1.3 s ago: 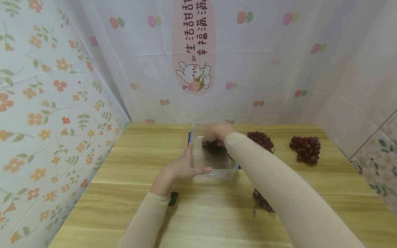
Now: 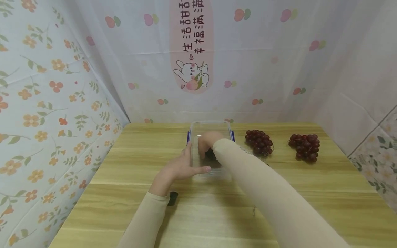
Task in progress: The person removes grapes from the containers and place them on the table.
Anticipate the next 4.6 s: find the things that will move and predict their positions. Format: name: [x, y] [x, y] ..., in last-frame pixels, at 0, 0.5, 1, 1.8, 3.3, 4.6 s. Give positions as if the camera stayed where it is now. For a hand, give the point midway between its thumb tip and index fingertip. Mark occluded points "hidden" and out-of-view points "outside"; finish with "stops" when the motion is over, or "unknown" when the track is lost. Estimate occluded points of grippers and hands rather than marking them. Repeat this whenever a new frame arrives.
dark purple grape bunch: [210, 156] [208, 156] [205, 156] [210, 150] [215, 132] hidden
right hand: [205, 154] [204, 153] [198, 155] [203, 148] [210, 135] unknown

